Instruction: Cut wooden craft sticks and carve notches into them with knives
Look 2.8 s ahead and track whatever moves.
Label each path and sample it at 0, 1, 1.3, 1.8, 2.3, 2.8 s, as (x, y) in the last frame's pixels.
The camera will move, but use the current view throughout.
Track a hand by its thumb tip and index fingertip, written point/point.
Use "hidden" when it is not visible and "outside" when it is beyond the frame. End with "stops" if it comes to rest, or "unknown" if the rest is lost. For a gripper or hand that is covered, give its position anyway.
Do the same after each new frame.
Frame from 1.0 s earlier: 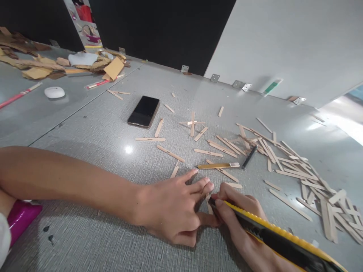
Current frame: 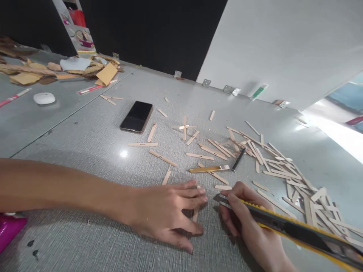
large yellow and black utility knife: (275, 222) (241, 239) (238, 239) (237, 238) (236, 239) (240, 241)
notched wooden craft stick: (196, 212) (191, 220) stops
left hand: (192, 249)/(201, 232) (187, 237)/(211, 218) (191, 242)/(209, 218) (191, 242)/(210, 217) (192, 237)/(205, 218) (191, 239)/(205, 219)
right hand: (227, 189)/(232, 212) (200, 209)/(208, 235) (198, 211)/(206, 233) (199, 211)/(206, 235) (196, 209)/(207, 232) (198, 213)/(205, 236)

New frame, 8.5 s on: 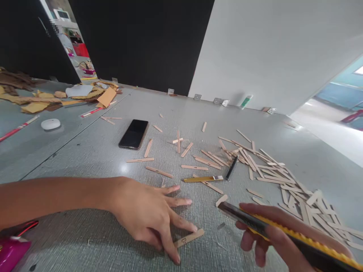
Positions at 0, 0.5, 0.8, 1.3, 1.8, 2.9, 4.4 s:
large yellow and black utility knife: hidden hidden hidden (257, 233) (247, 237) hidden (248, 241)
notched wooden craft stick: (188, 239) (189, 234) (188, 220) (194, 217) (199, 218) (198, 218) (199, 221)
left hand: (164, 251)/outside (181, 268)/(205, 230) (194, 254)/(201, 212) (185, 271)/(200, 245) (192, 258)/(214, 243) (192, 255)/(212, 237) (187, 256)/(211, 235)

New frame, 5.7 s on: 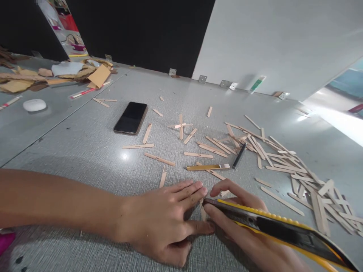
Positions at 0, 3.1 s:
left hand: (191, 249)/(217, 226) (185, 239)/(218, 231)

